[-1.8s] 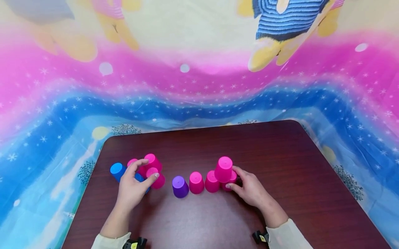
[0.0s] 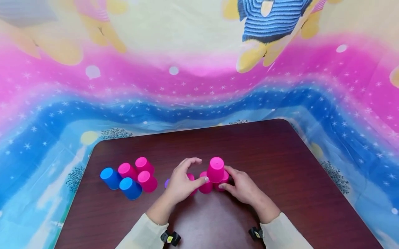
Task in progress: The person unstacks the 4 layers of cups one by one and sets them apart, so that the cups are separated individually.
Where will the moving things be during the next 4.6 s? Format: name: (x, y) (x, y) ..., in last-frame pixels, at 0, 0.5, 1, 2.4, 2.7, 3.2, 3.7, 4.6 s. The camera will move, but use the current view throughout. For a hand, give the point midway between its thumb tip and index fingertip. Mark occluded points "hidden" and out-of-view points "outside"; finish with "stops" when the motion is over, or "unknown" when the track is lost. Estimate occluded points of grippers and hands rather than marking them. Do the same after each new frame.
pink plastic cup: (216, 169) (216, 169) (216, 169) (204, 169) (199, 169) (191, 171) (184, 172) (171, 173)
left hand: (206, 171) (214, 170) (219, 169) (207, 169) (201, 169) (192, 171) (185, 172) (171, 173)

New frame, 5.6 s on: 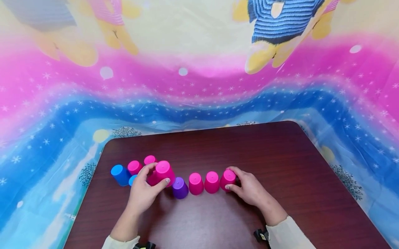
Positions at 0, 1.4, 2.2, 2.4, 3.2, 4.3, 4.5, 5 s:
pink plastic cup: (165, 173) (140, 174) (129, 177) (126, 177) (113, 183) (120, 186) stops
left hand: (164, 172) (140, 172) (128, 175) (124, 176) (111, 181) (118, 186) stops

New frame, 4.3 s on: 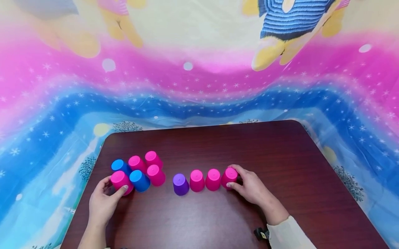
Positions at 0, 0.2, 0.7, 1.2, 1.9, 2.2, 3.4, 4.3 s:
left hand: (119, 181) (119, 181) (120, 183) (121, 184) (119, 179) (121, 176) (143, 171) (165, 173)

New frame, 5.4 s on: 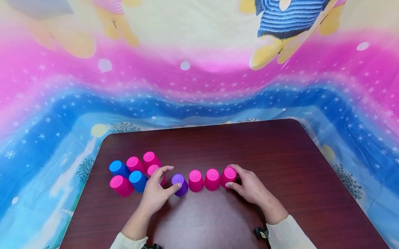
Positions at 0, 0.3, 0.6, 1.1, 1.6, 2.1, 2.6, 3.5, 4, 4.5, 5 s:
purple plastic cup: (180, 185) (180, 185) (179, 184) (179, 184) (178, 184) (175, 184) (171, 186) (164, 190) (159, 192) stops
left hand: (178, 177) (181, 180) (182, 182) (182, 184) (180, 183) (176, 183) (173, 185) (165, 188) (160, 189) unknown

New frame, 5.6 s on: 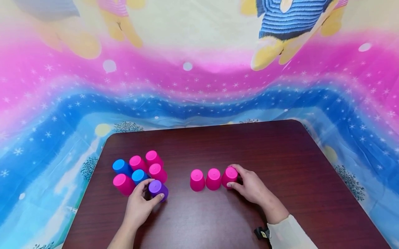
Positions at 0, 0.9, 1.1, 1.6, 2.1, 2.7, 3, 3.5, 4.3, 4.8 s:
left hand: (159, 188) (159, 188) (160, 187) (159, 183) (157, 177) (165, 173) (171, 173) (180, 172) (193, 174) (196, 177)

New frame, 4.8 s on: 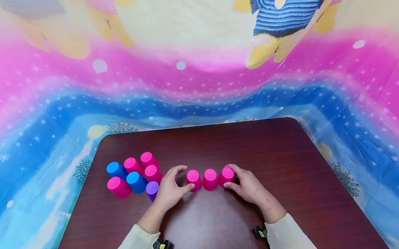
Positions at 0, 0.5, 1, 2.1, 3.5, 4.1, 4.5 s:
pink plastic cup: (194, 181) (194, 180) (193, 180) (191, 179) (184, 178) (178, 176) (173, 174)
left hand: (192, 178) (196, 180) (197, 181) (194, 180) (188, 179) (181, 176) (176, 175)

